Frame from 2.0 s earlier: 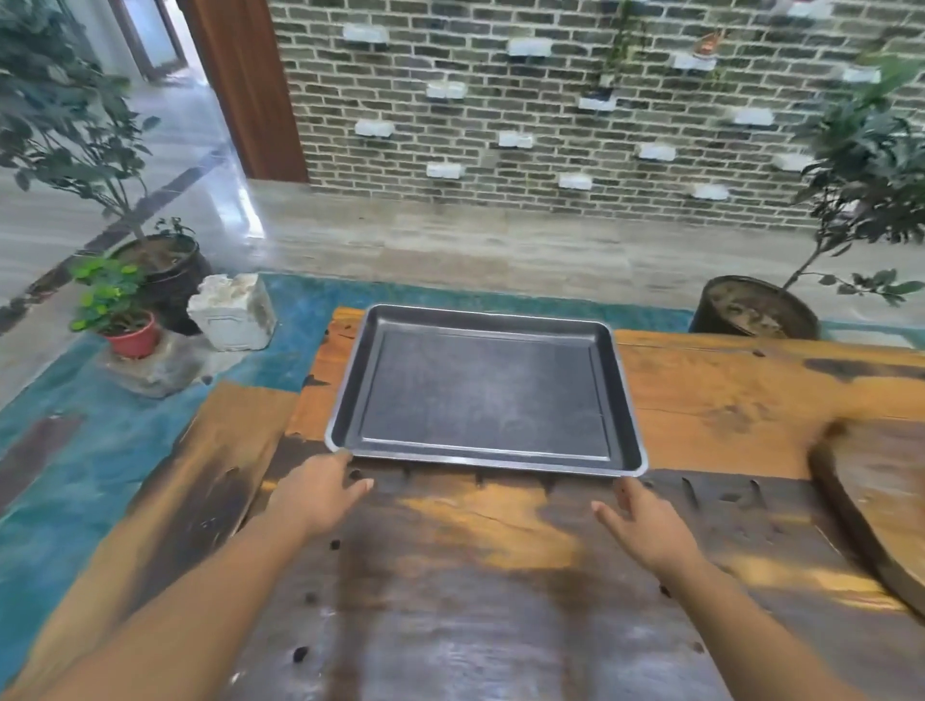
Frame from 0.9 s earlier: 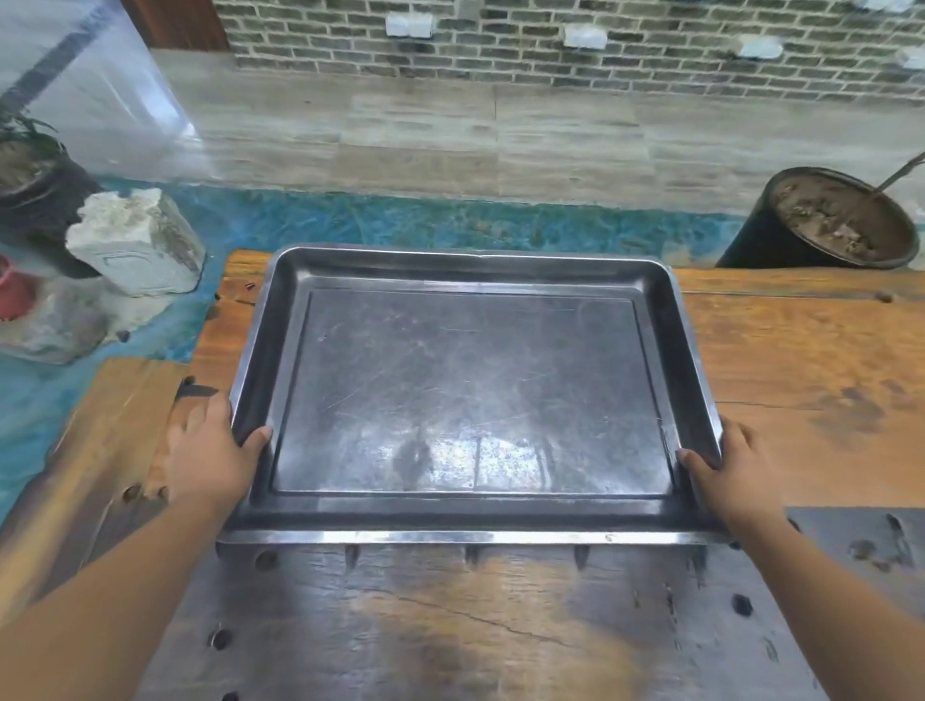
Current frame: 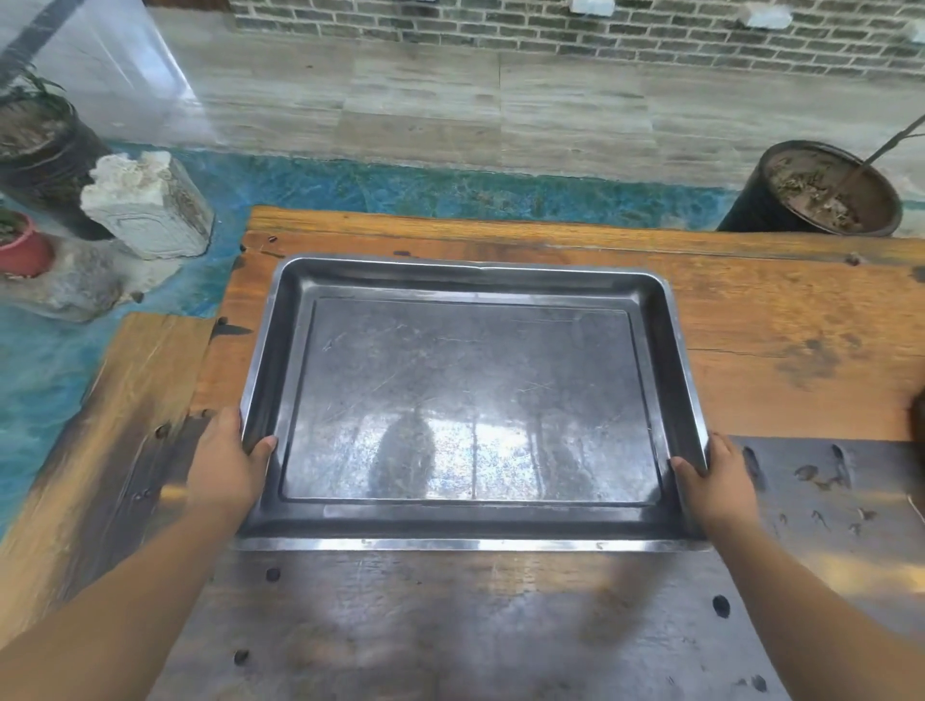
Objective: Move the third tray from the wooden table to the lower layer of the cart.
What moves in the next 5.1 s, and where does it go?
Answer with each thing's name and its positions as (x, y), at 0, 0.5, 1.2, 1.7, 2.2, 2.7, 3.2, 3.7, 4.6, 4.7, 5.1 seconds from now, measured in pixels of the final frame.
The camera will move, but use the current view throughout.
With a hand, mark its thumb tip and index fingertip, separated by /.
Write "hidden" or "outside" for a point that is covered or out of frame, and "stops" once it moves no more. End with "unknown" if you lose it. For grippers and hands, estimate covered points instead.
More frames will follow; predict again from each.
rectangular steel tray: (473, 399) (461, 524) (459, 644) (459, 624) (459, 606) (493, 668) outside hidden hidden hidden hidden
left hand: (272, 439)/(251, 435) (234, 560)/(216, 550) (201, 673)/(168, 686) (228, 611)/(174, 578) (224, 600)/(194, 577) (140, 597)/(124, 566) outside unknown
right hand: (677, 462)/(698, 453) (700, 570)/(721, 579) (707, 672)/(745, 658) (695, 624)/(748, 594) (700, 616)/(735, 628) (819, 642)/(835, 634) outside outside unknown

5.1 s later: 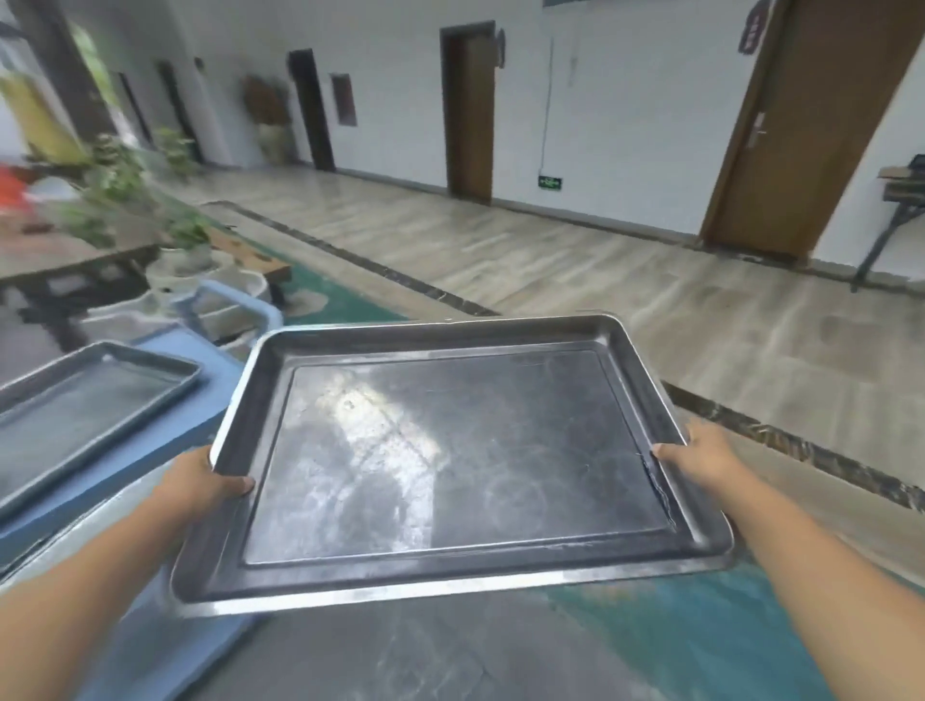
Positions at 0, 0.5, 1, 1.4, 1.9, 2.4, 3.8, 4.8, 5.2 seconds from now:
rectangular steel tray: (451, 452) (205, 506) (116, 580) (156, 626) (195, 677) (212, 663) (207, 620) (197, 613) (198, 614)
left hand: (252, 488)/(240, 472) outside outside outside outside outside outside (182, 674)/(169, 669) (182, 677)/(170, 671)
right hand: (652, 454)/(657, 449) (397, 428)/(402, 425) (302, 468)/(306, 468) (315, 517)/(320, 513) (333, 557)/(339, 549) (316, 569)/(327, 566) (282, 540)/(293, 537) (240, 617)/(244, 592) (241, 620)/(246, 594)

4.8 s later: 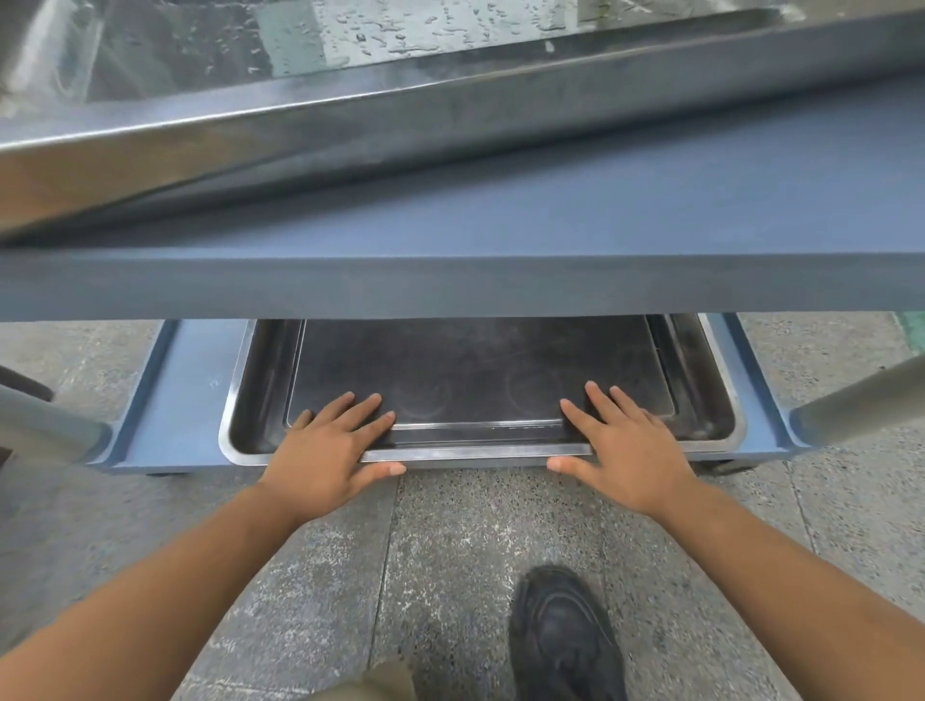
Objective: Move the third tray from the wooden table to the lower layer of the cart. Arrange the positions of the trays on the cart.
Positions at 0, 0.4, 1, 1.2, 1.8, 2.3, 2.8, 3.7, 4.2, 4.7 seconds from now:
rectangular steel tray: (478, 361) (478, 364) (474, 364) (475, 361) (447, 356) (425, 378) (229, 291) stops
left hand: (400, 463)/(391, 412) (399, 468)/(390, 418) (393, 472)/(390, 419) (407, 465)/(393, 413) (440, 427)/(406, 389) (429, 452)/(394, 399) (42, 426)/(54, 454) unknown
right hand: (548, 455)/(564, 395) (547, 464)/(566, 402) (547, 466)/(564, 404) (553, 450)/(564, 390) (563, 393)/(572, 345) (566, 398)/(580, 352) (580, 594)/(629, 453) unknown

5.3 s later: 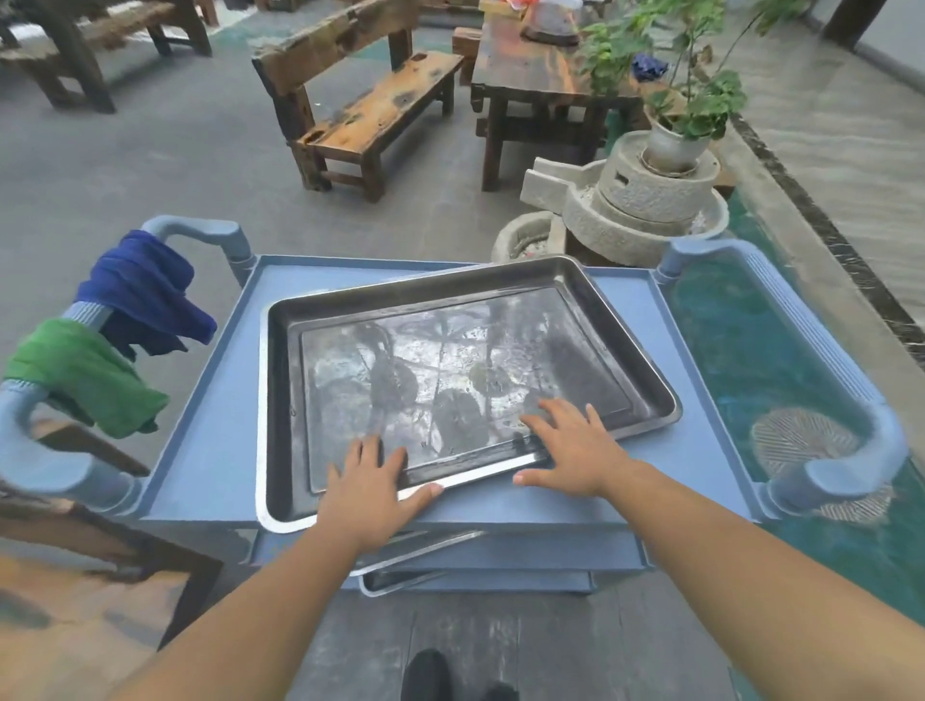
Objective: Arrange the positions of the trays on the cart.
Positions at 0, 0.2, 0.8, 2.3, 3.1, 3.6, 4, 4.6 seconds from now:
rectangular steel tray: (455, 386) (457, 387) (466, 381) (472, 400) (472, 410) stops
left hand: (438, 483)/(405, 453) (438, 486)/(406, 448) (435, 482)/(406, 442) (415, 517)/(392, 452) (412, 531)/(390, 463) (412, 531)/(391, 464) (413, 536)/(391, 469) (387, 676)/(380, 616)
right hand: (513, 476)/(522, 413) (536, 468)/(533, 406) (536, 467)/(536, 407) (526, 519)/(543, 452) (526, 534)/(544, 463) (523, 532)/(543, 463) (526, 532)/(543, 466) (538, 646)/(546, 592)

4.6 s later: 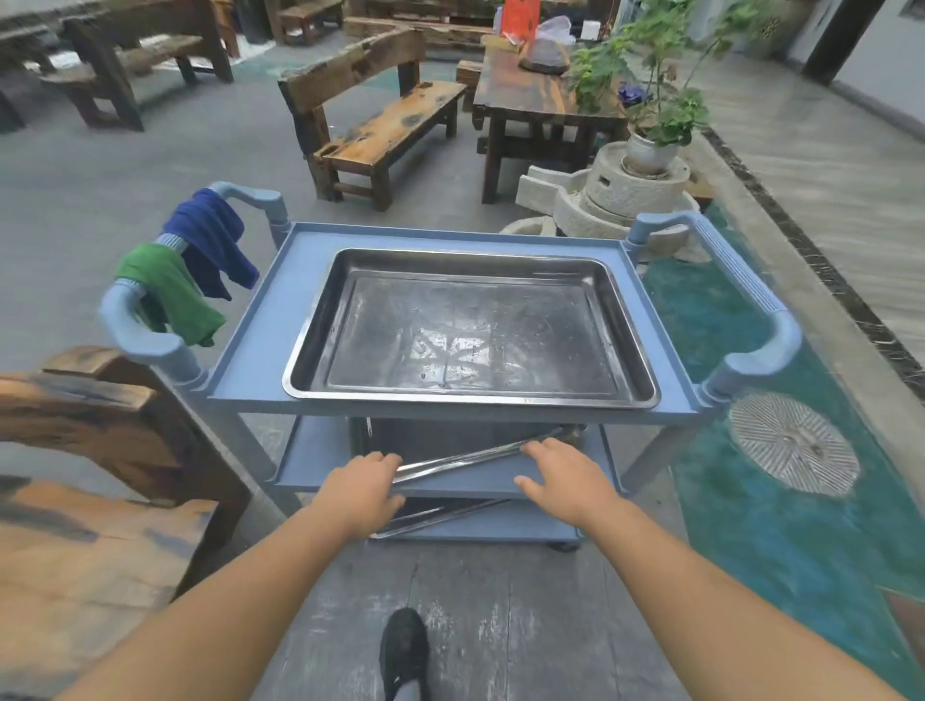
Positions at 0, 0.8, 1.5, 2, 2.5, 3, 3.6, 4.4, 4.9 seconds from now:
wet rectangular steel tray: (457, 439) (457, 439) (459, 449) (464, 438) (464, 428) (469, 422) (462, 423) (456, 434) (456, 439)
left hand: (402, 494)/(396, 462) (437, 492)/(423, 465) (450, 474)/(421, 469) (441, 465)/(420, 453) (434, 459)/(423, 440) (435, 459)/(423, 442) (436, 460)/(417, 445) (425, 483)/(404, 467) (424, 495)/(398, 477)
right hand: (517, 475)/(525, 448) (502, 475)/(517, 449) (492, 462)/(509, 453) (485, 463)/(514, 463) (486, 463)/(506, 450) (486, 464)/(509, 456) (484, 464)/(510, 463) (477, 486)/(507, 482) (475, 498)/(500, 487)

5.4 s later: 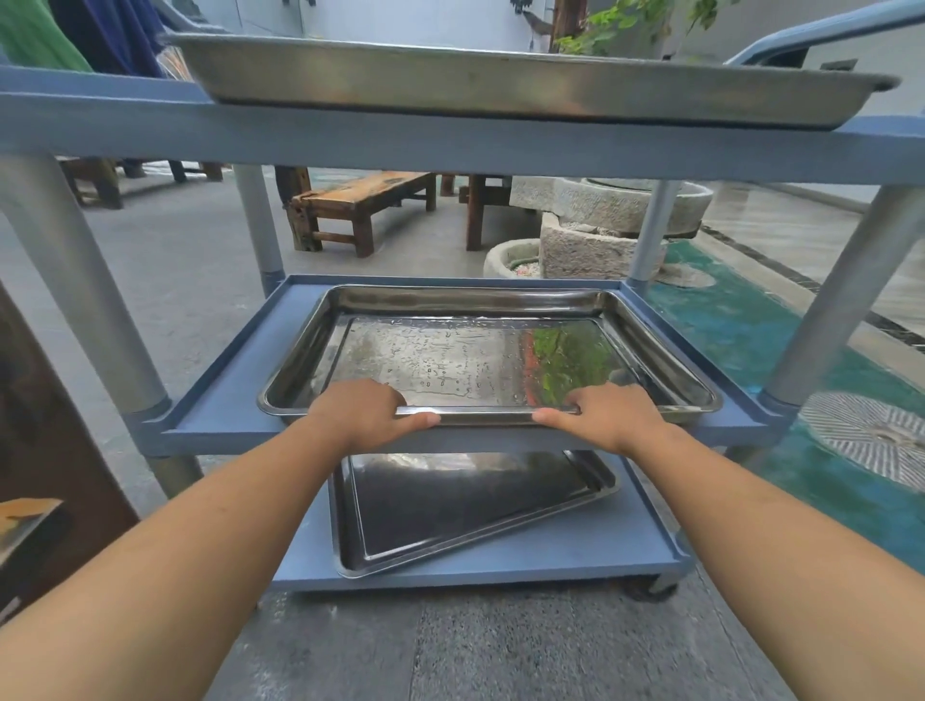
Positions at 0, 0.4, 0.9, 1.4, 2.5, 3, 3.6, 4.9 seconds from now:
left hand: (438, 416)/(399, 410) (426, 424)/(396, 400) (431, 526)/(424, 504) (447, 560)/(422, 537) (435, 538)/(410, 513) (434, 532)/(406, 507) (436, 535)/(416, 506) (437, 574)/(414, 538)
right hand: (533, 412)/(571, 420) (534, 413)/(560, 388) (514, 529)/(512, 485) (512, 562)/(527, 519) (498, 525)/(517, 506) (499, 527)/(518, 510) (508, 533)/(522, 505) (516, 568)/(529, 536)

